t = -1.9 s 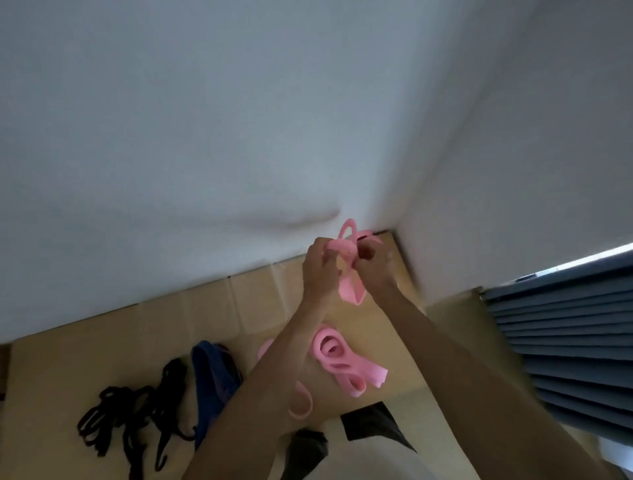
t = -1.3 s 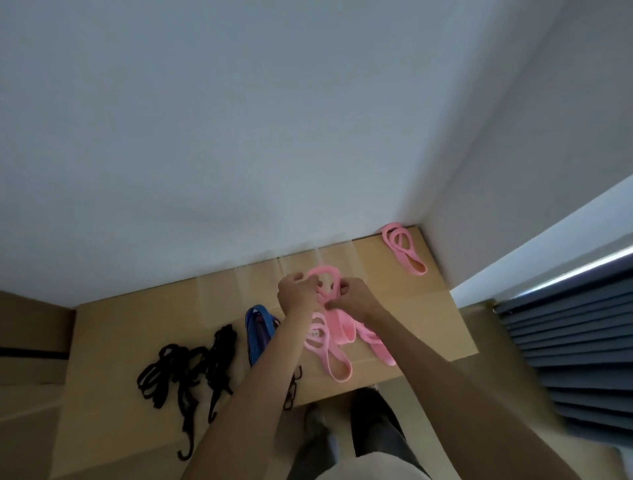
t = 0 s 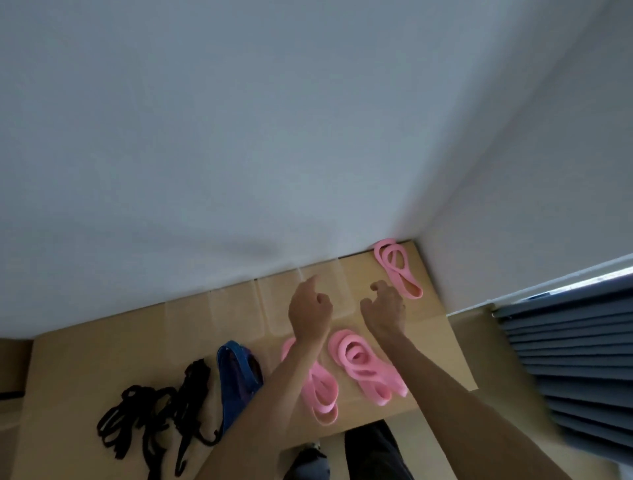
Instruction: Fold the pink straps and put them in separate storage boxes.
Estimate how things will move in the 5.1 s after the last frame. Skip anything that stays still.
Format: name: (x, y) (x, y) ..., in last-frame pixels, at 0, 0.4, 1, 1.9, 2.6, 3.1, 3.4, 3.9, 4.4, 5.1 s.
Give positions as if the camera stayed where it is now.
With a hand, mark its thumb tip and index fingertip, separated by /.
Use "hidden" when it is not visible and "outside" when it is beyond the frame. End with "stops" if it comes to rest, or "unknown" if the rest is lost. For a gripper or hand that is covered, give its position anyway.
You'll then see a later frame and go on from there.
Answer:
pink figure-eight strap: (398, 268) (394, 258) (395, 277) (355, 304) (298, 340) (282, 348) (278, 335) (299, 378) (307, 375) (307, 373)
left hand: (316, 296)/(316, 276) (380, 265)/(380, 259) (394, 268)/(396, 273) (342, 271)/(340, 276) (277, 332)/(280, 326) (268, 335)/(279, 337) (262, 336)/(270, 335) (291, 375)/(288, 373) (295, 364)/(291, 362) (334, 357)/(335, 362)
right hand: (368, 302)/(371, 288) (407, 273)/(408, 263) (392, 276)/(397, 274) (375, 267)/(368, 264) (322, 323)/(358, 307) (272, 341)/(275, 335) (271, 366)/(286, 347) (314, 397)/(315, 384) (326, 404)/(326, 390) (378, 353)/(374, 341)

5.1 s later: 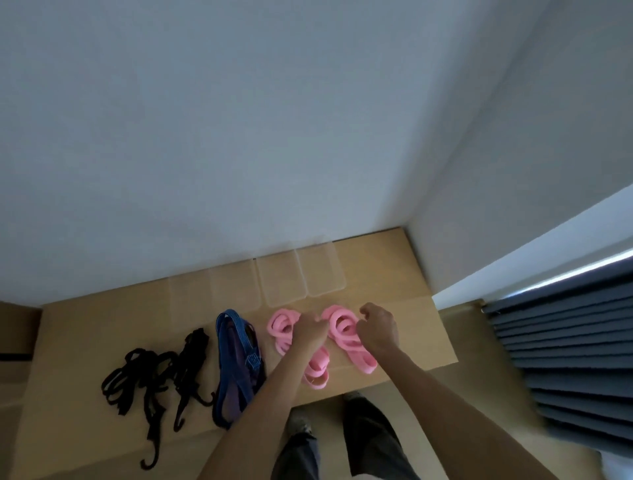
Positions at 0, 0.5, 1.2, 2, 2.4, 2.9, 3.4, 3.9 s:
pink figure-eight strap: (347, 335) (347, 328) (354, 330) (345, 276) (334, 247) (236, 241) (196, 233) (233, 222)
left hand: (324, 326)/(325, 330) (326, 321)/(333, 331) (338, 330)/(340, 330) (345, 267)/(354, 269) (312, 237)/(335, 230) (240, 252)/(224, 259) (190, 244)/(178, 232) (163, 250)/(162, 232)
right hand: (364, 322)/(361, 312) (353, 321)/(351, 314) (368, 318)/(364, 320) (354, 263)/(347, 262) (346, 224)/(338, 219) (233, 232)/(234, 238) (224, 221)/(210, 232) (290, 194)/(274, 216)

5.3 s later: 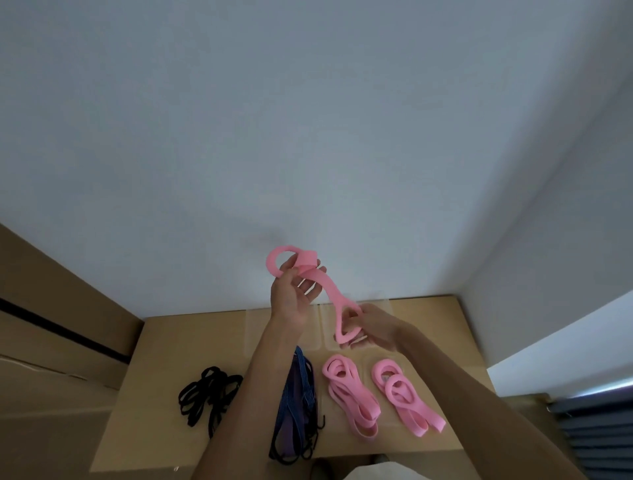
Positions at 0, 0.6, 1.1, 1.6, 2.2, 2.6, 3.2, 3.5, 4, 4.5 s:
pink figure-eight strap: (316, 277) (328, 286) (334, 269) (326, 266) (329, 276) (332, 292) (334, 305) (335, 310) (362, 324) (373, 322)
left hand: (304, 271)/(303, 255) (318, 290)/(327, 275) (324, 294)/(339, 261) (325, 259)/(328, 274) (298, 288)/(301, 284) (324, 288)/(325, 292) (328, 296)/(328, 301) (327, 310)/(329, 306) (357, 322)/(356, 304) (367, 309)/(368, 301)
right hand: (341, 328)/(338, 330) (344, 274)/(341, 271) (335, 247)/(338, 276) (337, 254)/(332, 260) (360, 263)/(349, 259) (351, 259)/(342, 262) (326, 289)/(334, 282) (334, 309)/(333, 291) (366, 331)/(365, 310) (381, 313)/(375, 307)

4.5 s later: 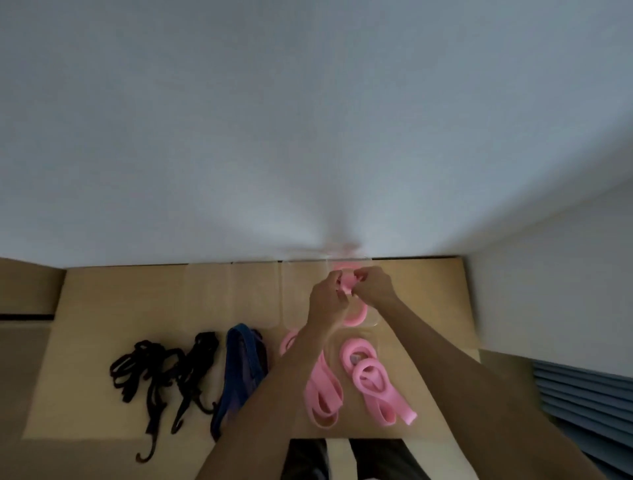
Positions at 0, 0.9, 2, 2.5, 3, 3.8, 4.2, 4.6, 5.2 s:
pink figure-eight strap: (382, 390) (382, 390) (382, 390) (368, 374) (373, 359) (342, 320) (301, 301) (293, 289) (305, 299)
left hand: (340, 285)/(343, 272) (341, 290)/(348, 279) (347, 345)/(347, 342) (360, 348)/(366, 351) (375, 355)/(374, 364) (326, 315)/(339, 321) (290, 304)/(294, 308) (240, 300)/(228, 289) (306, 323)/(295, 295)
right hand: (358, 290)/(351, 278) (363, 285)/(356, 281) (387, 343)/(381, 339) (385, 363)/(385, 353) (392, 362)/(385, 355) (354, 295)/(358, 296) (296, 294)/(314, 316) (351, 291)/(338, 296) (324, 286)/(322, 306)

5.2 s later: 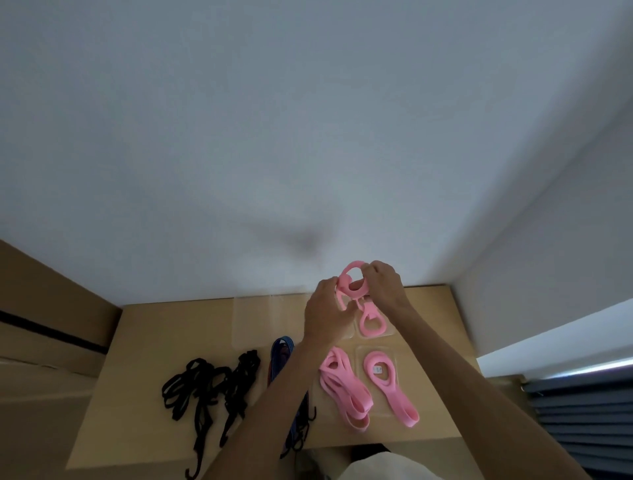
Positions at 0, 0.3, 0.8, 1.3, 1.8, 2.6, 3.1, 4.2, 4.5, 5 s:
pink figure-eight strap: (352, 284) (349, 285) (335, 274) (336, 286) (340, 281) (333, 268) (333, 278) (339, 282) (347, 287) (376, 306)
left hand: (355, 299)/(345, 283) (337, 282)/(342, 277) (324, 270)/(333, 271) (312, 283)/(310, 268) (331, 293)/(333, 265) (326, 277)/(333, 274) (301, 298)/(310, 296) (328, 294)/(328, 275) (342, 292)/(343, 287) (373, 305)/(373, 306)
right hand: (367, 268)/(367, 282) (366, 258)/(365, 280) (355, 305)/(352, 314) (367, 269)/(362, 269) (340, 278)/(336, 274) (349, 267)/(342, 272) (365, 261)/(357, 263) (359, 252)/(352, 262) (350, 259)/(349, 258) (381, 314)/(374, 291)

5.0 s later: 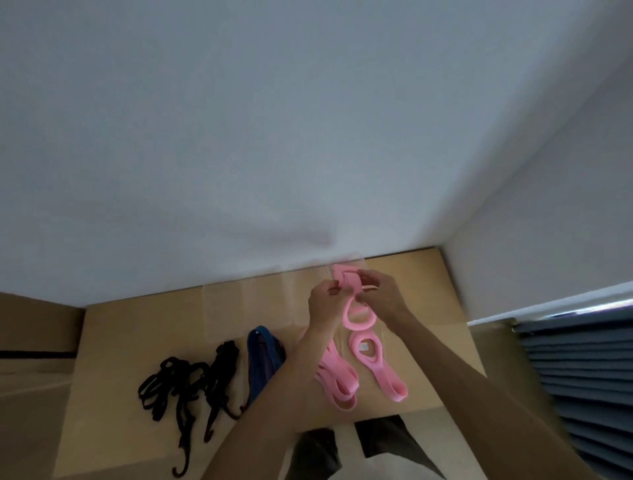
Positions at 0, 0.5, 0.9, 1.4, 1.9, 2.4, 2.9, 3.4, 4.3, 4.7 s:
pink figure-eight strap: (353, 292) (353, 276) (351, 278) (348, 280) (349, 278) (352, 279) (352, 284) (356, 288) stops
left hand: (350, 290)/(351, 290) (354, 270)/(352, 271) (347, 278)/(336, 273) (347, 281)/(343, 278) (349, 290)/(343, 283) (349, 289)/(346, 283) (360, 299)/(347, 274) (335, 301)/(336, 303) (355, 335)/(363, 333) (380, 344)/(382, 340)
right hand: (359, 300)/(350, 275) (357, 279)/(353, 267) (357, 287)/(352, 268) (353, 288)/(350, 277) (357, 295)/(355, 281) (352, 288)/(350, 273) (352, 299)/(350, 278) (371, 282)/(368, 276) (378, 343)/(381, 341) (379, 337)/(380, 341)

